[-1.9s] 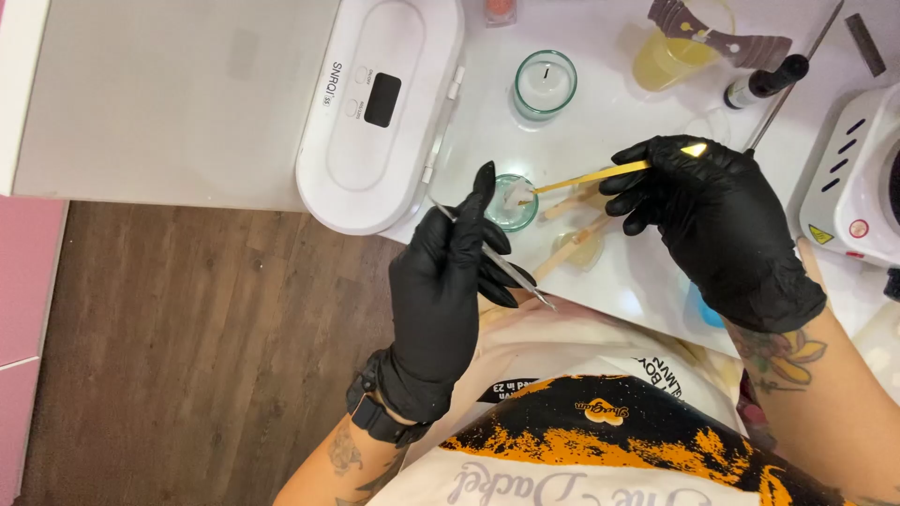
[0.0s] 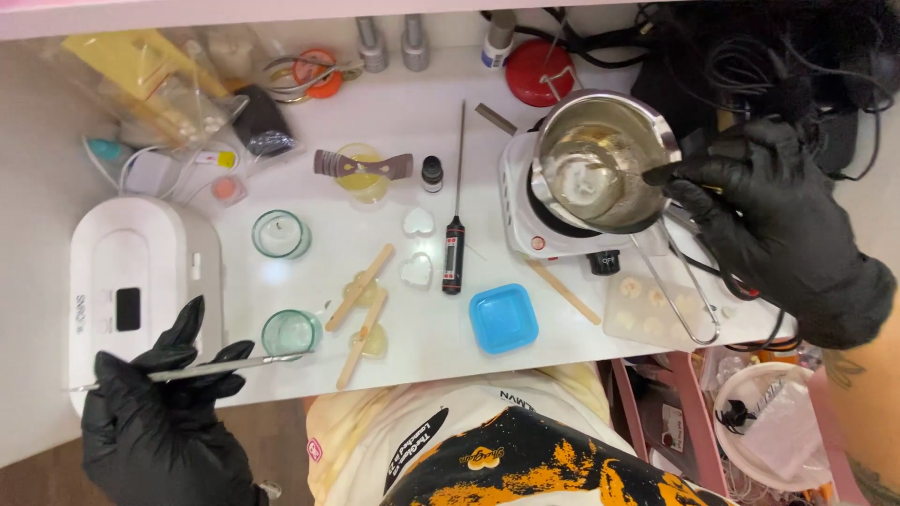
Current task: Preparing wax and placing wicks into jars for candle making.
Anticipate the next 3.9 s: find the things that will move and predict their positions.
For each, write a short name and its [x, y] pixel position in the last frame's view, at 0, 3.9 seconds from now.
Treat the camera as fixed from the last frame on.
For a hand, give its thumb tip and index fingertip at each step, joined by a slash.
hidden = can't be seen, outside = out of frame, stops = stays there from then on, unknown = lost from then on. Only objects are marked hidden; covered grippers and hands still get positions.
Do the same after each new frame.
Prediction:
long gold spoon: [650, 176] [675, 152]
right hand: [686, 202]/[677, 169] [709, 164]/[703, 134]

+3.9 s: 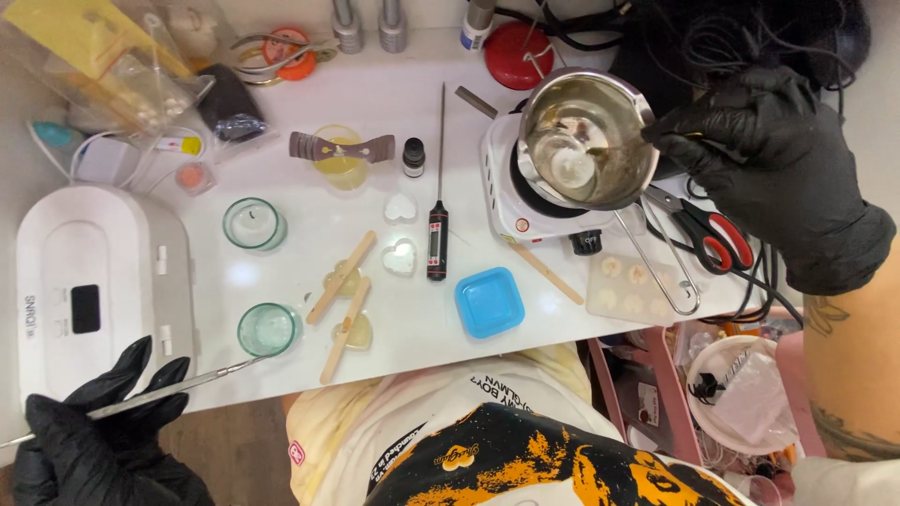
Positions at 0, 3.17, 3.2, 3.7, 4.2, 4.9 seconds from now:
slim steel spatula tool: hidden [145, 406] [147, 405] [143, 408] [219, 336] [477, 64]
long gold spoon: [650, 141] [581, 153] stops

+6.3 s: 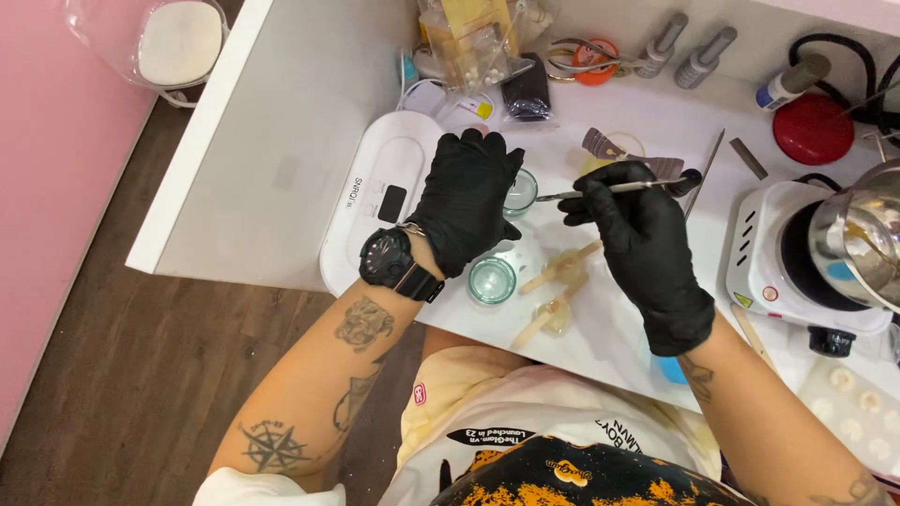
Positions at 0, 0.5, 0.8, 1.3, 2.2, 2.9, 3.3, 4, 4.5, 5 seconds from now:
slim steel spatula tool: [613, 188] [575, 189] [570, 192] [567, 194] [563, 187] [530, 208] [534, 210] [531, 213] stops
small glass jar with white candle: [516, 190] [521, 192] [522, 194] [524, 193] [522, 198] [523, 207] stops
left hand: [512, 235]/[516, 157] [514, 226]/[509, 171] [518, 226]/[508, 172] [525, 225]/[514, 173] [527, 222]/[516, 181] [527, 238]/[510, 196] [528, 238]/[514, 200] stops
right hand: [594, 194]/[588, 185] [565, 191]/[555, 187] [557, 197]/[548, 192] [555, 195]/[549, 191] [553, 190]/[557, 186] [572, 216]/[560, 206] [568, 220]/[562, 211] [562, 222]/[550, 211] [546, 221]/[550, 218] [548, 222]/[548, 218]

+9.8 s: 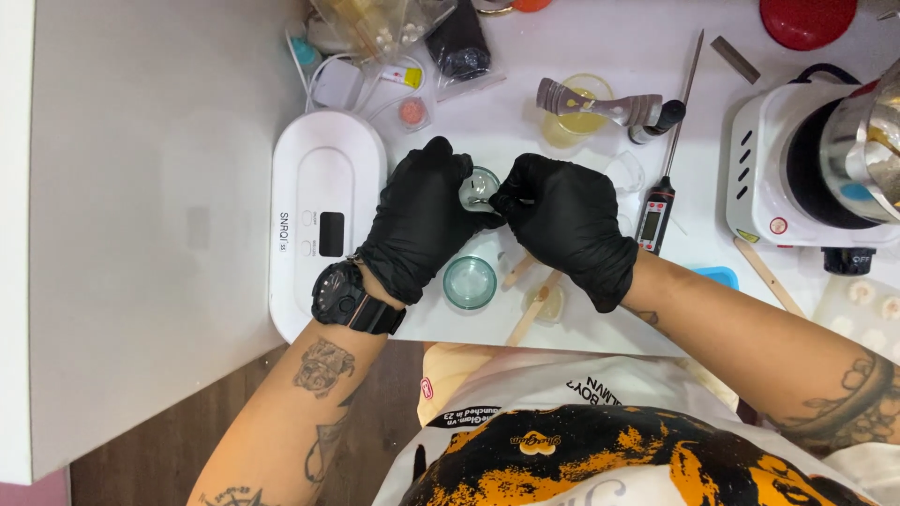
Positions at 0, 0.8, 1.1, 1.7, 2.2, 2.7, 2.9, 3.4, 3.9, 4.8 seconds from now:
slim steel spatula tool: [489, 201] [492, 190] [491, 179] [474, 184] [470, 186] [476, 189] [483, 190] [484, 199] [495, 195] [494, 196]
left hand: [499, 219]/[471, 182] [504, 208]/[476, 168] [499, 209]/[467, 172] [489, 212]/[460, 173] [485, 210]/[458, 169] [482, 196]/[454, 166] [483, 203]/[454, 168] [492, 221]/[456, 171] [497, 225]/[469, 179] [500, 223]/[466, 172]
right hand: [500, 203]/[513, 195] [505, 188]/[521, 184] [522, 174]/[525, 164] [475, 139]/[461, 129] [455, 135]/[441, 125] [500, 179]/[487, 164] [514, 195]/[504, 178] [505, 200]/[516, 192] [510, 187]/[526, 177] [512, 167]/[514, 158]

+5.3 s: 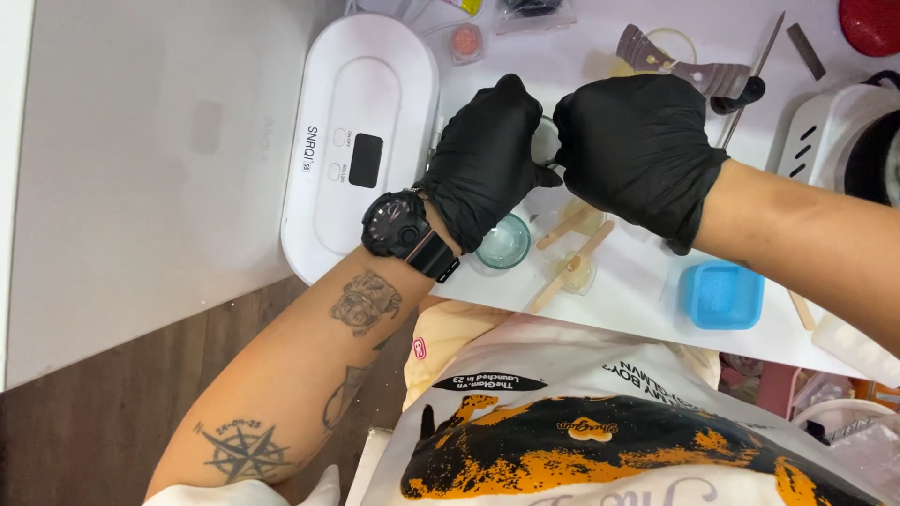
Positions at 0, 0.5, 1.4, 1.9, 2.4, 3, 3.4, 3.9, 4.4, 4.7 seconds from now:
left hand: [557, 184]/[525, 116] [563, 166]/[542, 127] [561, 172]/[545, 121] [542, 199]/[527, 125] [537, 198]/[540, 132] [546, 196]/[525, 137] [545, 193]/[524, 136] [548, 193]/[521, 139] [548, 195]/[522, 147] [546, 197]/[521, 150]
right hand: [576, 168]/[591, 152] [585, 176]/[579, 166] [570, 175]/[583, 174] [580, 151]/[595, 147] [577, 163]/[586, 153] [587, 154]/[599, 146] [605, 124]/[604, 117] [596, 154]/[595, 144] [580, 178]/[578, 165] [574, 167]/[579, 163]

